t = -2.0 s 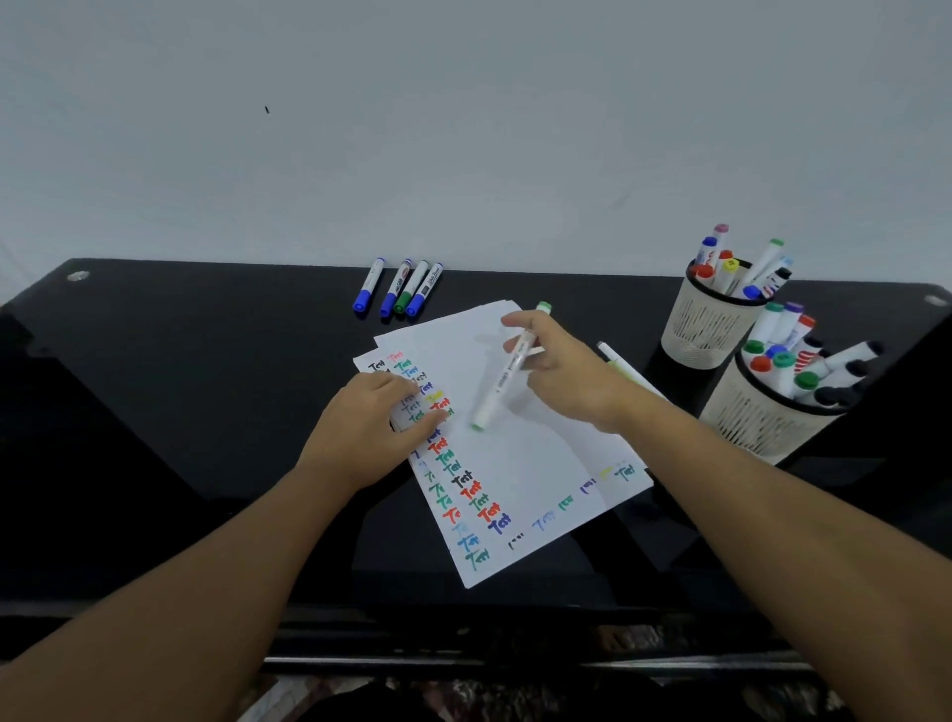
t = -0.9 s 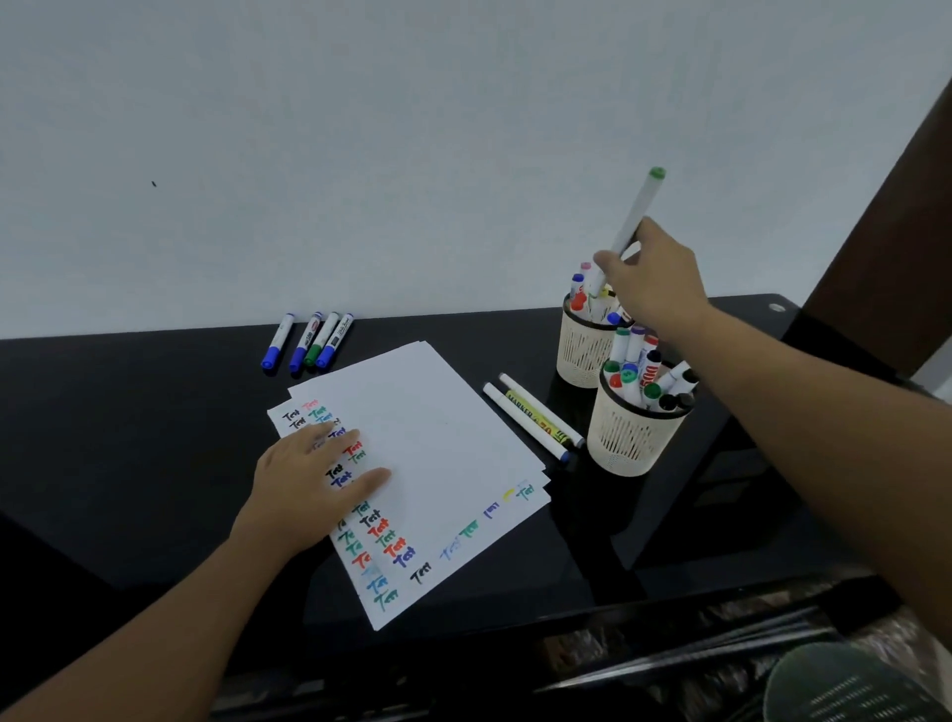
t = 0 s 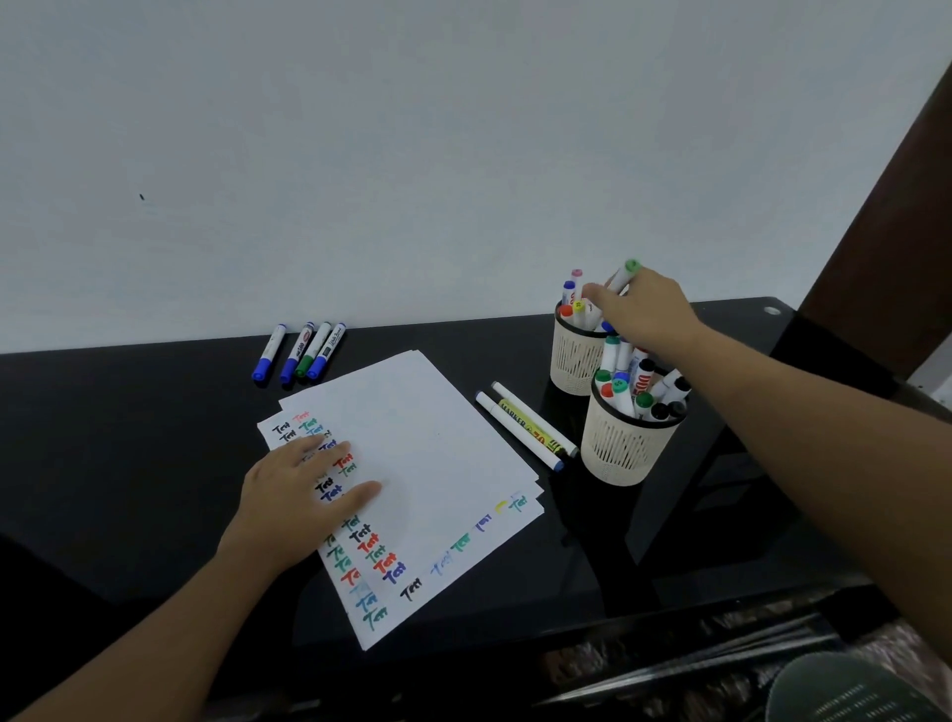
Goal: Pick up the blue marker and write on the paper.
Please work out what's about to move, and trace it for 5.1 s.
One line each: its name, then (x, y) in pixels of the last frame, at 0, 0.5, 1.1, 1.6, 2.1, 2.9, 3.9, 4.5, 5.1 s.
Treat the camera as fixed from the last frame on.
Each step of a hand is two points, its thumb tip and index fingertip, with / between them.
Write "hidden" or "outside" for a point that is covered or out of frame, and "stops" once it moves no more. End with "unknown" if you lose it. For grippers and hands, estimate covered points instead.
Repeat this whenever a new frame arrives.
light green marker: (611, 290) (585, 303) stops
blue marker with white barrel: (327, 350) (327, 350) (327, 350) (327, 350) (313, 356) (345, 444) (388, 411) (387, 451) (382, 452)
blue marker cap: (315, 369) (315, 369) (315, 369) (315, 369) (310, 366) (308, 447) (299, 441) stops
left hand: (369, 482)/(344, 441) (370, 482)/(345, 442) (330, 457)/(303, 414) (317, 465)/(296, 428) (308, 465)/(287, 428) (295, 458)/(297, 428) (326, 487)/(325, 439) (329, 503)/(322, 439) (329, 506)/(322, 441)
right hand: (586, 285)/(607, 300) (583, 304)/(594, 310) (496, 265)/(503, 266) (352, 368)/(324, 358) (325, 359)/(320, 353) (309, 445)/(327, 441) (361, 417)/(354, 421) (356, 454)/(361, 454) (353, 459)/(355, 469)

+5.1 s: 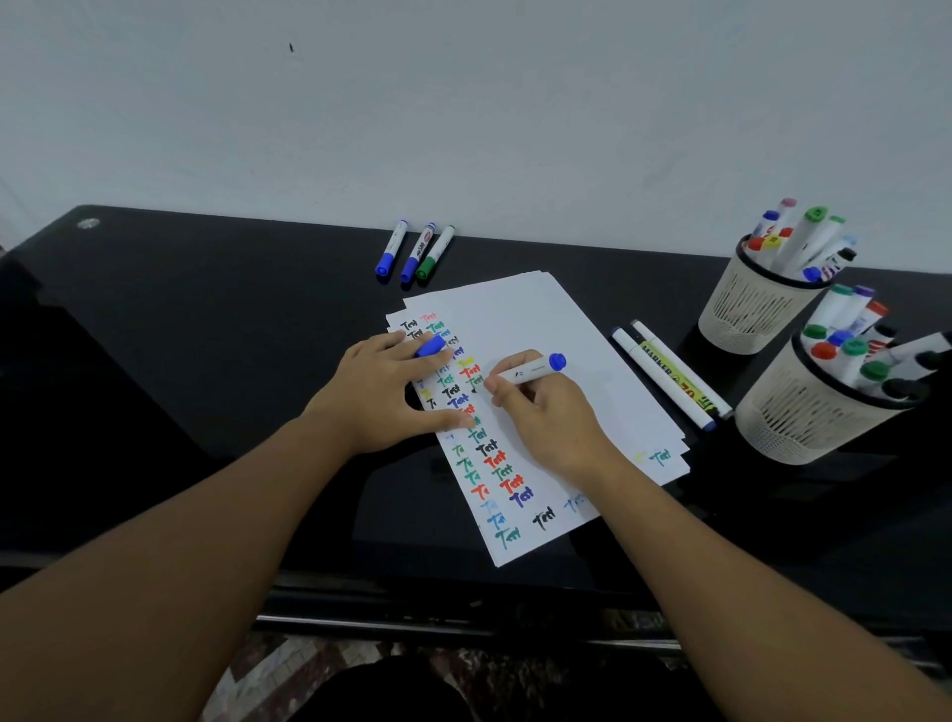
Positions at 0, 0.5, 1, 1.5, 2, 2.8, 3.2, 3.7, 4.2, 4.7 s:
blue marker with white barrel: (527, 371) (537, 369) (535, 369) (537, 368) (537, 368) (564, 331) (550, 367) (539, 374) (550, 377) (594, 352)
blue marker cap: (430, 347) (431, 346) (430, 346) (430, 345) (430, 345) (464, 340) (485, 351) (499, 364) (521, 360) (577, 327)
left hand: (464, 415)/(449, 348) (465, 414)/(450, 347) (465, 414)/(450, 347) (465, 414)/(450, 349) (467, 413)/(452, 347) (460, 325)/(454, 359) (478, 325)/(473, 367) (498, 331)/(489, 382) (511, 344)/(503, 390) (515, 415)/(492, 356)
right hand: (491, 373)/(493, 383) (504, 369)/(501, 380) (504, 369)/(504, 386) (508, 365)/(504, 374) (504, 365)/(503, 378) (548, 340)/(537, 308) (546, 373)/(535, 357) (532, 384)/(520, 362) (542, 377)/(523, 319) (580, 353)/(559, 308)

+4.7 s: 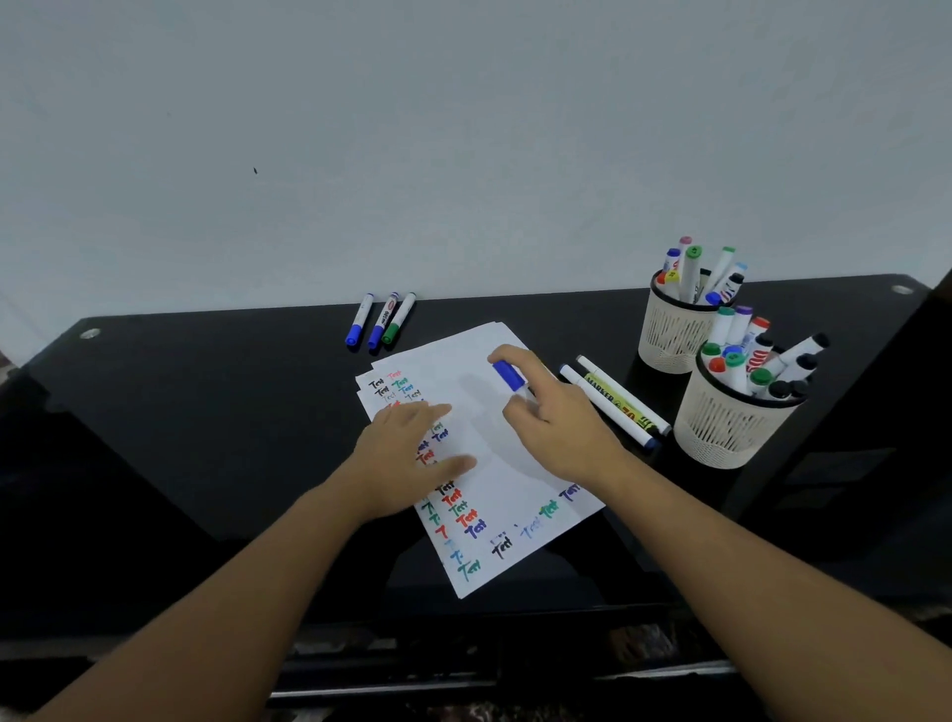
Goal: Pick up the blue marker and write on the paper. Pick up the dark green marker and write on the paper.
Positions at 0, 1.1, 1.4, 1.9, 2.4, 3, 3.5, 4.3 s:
blue marker with white barrel: (525, 393) (729, 232) (709, 263) (698, 274) stops
blue marker cap: (509, 374) (702, 274) (697, 295) hidden hidden hidden hidden hidden
dark green marker: (399, 317) (399, 317) (399, 317) (399, 317) (399, 317) (399, 317) (407, 331) (424, 416)
dark green marker cap: (390, 335) (390, 335) (390, 335) (390, 335) (390, 335) (390, 335) (400, 342) (392, 417)
left hand: (471, 458)/(451, 407) (469, 460)/(445, 411) (469, 457)/(447, 410) (472, 460)/(446, 409) (410, 447)/(383, 400) (401, 443)/(378, 399) (398, 442)/(376, 398) (379, 428)/(377, 399)
right hand: (516, 395)/(491, 360) (708, 235)/(731, 223) (693, 256)/(711, 255) (669, 267)/(702, 240) (489, 320)/(485, 315) (419, 330)/(392, 322) (413, 329)/(402, 329) (393, 414)/(403, 414)

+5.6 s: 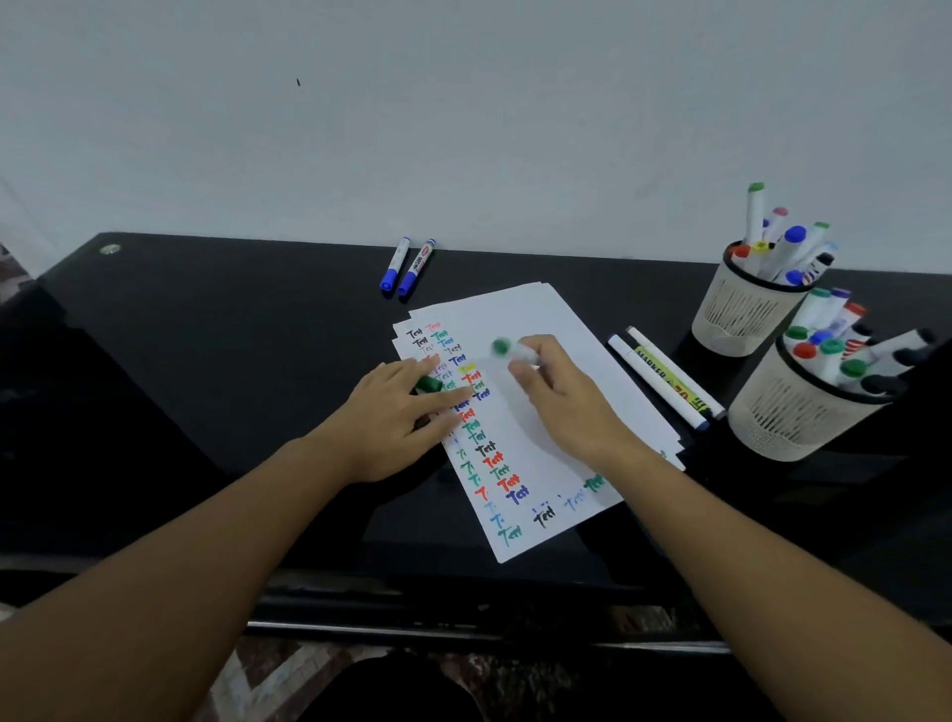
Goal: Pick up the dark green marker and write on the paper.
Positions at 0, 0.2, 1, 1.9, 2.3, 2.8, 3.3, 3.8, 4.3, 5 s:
dark green marker: (525, 354) (541, 333) (530, 385) (540, 383) (535, 384) (535, 383) (534, 384) (540, 382) (537, 368) (499, 373)
left hand: (452, 417)/(470, 388) (461, 428)/(466, 385) (463, 430)/(462, 385) (463, 430)/(462, 385) (463, 431)/(463, 385) (462, 429)/(461, 385) (463, 430)/(462, 385) (466, 428)/(463, 384) (411, 394)/(424, 373) (413, 385)/(421, 365)
right hand: (514, 361)/(509, 358) (526, 342)/(514, 362) (496, 388)/(500, 392) (506, 385)/(509, 390) (501, 386)/(505, 393) (502, 385)/(506, 397) (505, 384)/(511, 400) (508, 384)/(514, 398) (530, 405)/(523, 336) (491, 379)/(501, 373)

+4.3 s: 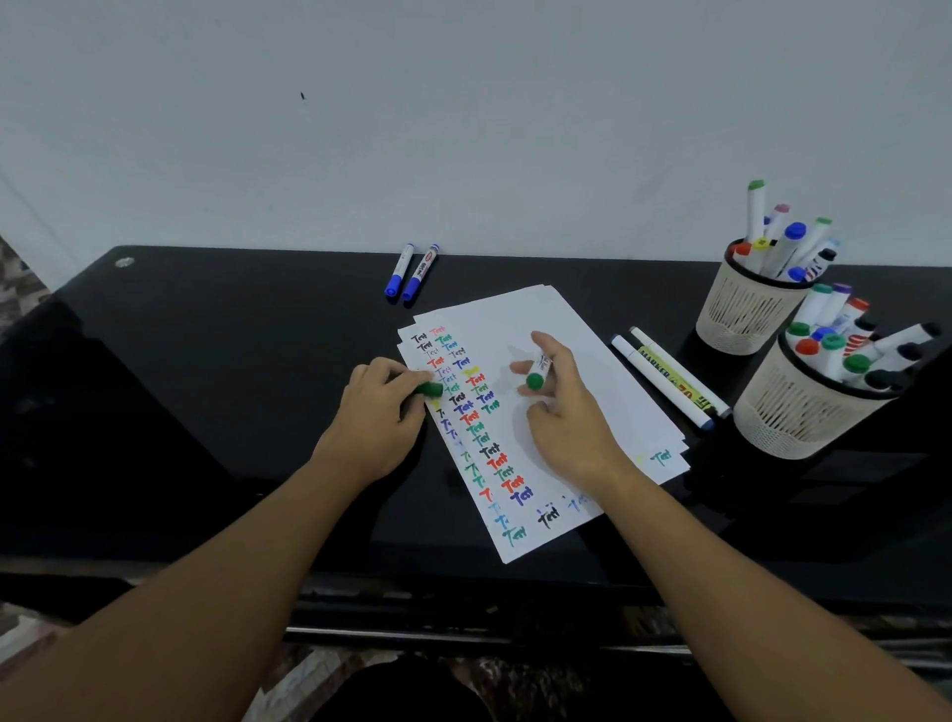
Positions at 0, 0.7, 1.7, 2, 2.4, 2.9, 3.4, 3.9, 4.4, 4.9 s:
dark green marker: (540, 368) (502, 372) (477, 379) (474, 380) (478, 376) (503, 363) (526, 361) (614, 310) (823, 196) (829, 203)
dark green marker cap: (430, 389) (431, 379) (437, 378) (438, 378) (444, 368) (482, 342) (512, 336) (602, 351) (776, 242) (789, 250)
left hand: (416, 396)/(429, 374) (418, 386)/(426, 366) (421, 386)/(431, 362) (425, 391)/(432, 365) (429, 385)/(423, 336) (453, 410)/(431, 370) (454, 413)/(431, 368) (494, 432)/(464, 369) (499, 434)/(469, 372) (501, 431)/(471, 371)
right hand: (534, 404)/(525, 336) (494, 379)/(504, 373) (483, 377)/(468, 363) (480, 379)/(469, 364) (472, 381)/(457, 337) (488, 363)/(468, 320) (525, 368)/(492, 358) (602, 309)/(602, 331) (797, 202)/(818, 195) (801, 210)/(822, 202)

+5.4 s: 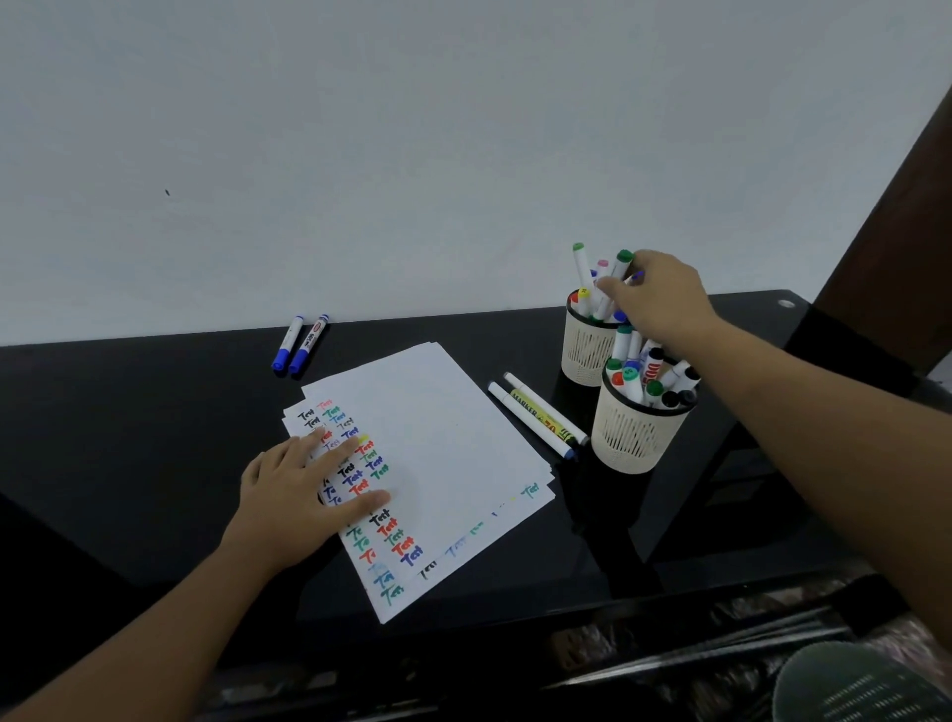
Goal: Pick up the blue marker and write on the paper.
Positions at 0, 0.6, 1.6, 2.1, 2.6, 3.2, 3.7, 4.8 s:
dark green marker: (614, 281) (612, 297) (598, 310) stops
blue marker with printed label: (309, 344) (309, 344) (309, 344) (308, 342) (325, 350) (384, 435) (382, 421) (425, 390)
slim blue marker cap: (297, 362) (297, 362) (297, 362) (300, 364) (298, 350) (327, 447) (321, 446) (325, 454)
left hand: (375, 492)/(355, 435) (376, 491)/(355, 434) (341, 468)/(316, 423) (332, 467)/(306, 422) (326, 466)/(301, 424) (317, 460)/(318, 428) (309, 461)/(310, 448) (351, 499)/(358, 450)
right hand: (601, 276)/(616, 280) (601, 289)/(602, 271) (363, 387)/(349, 372) (314, 360)/(297, 359) (306, 352)/(306, 339) (329, 445)/(331, 435) (385, 439)/(366, 440) (404, 418)/(410, 434)

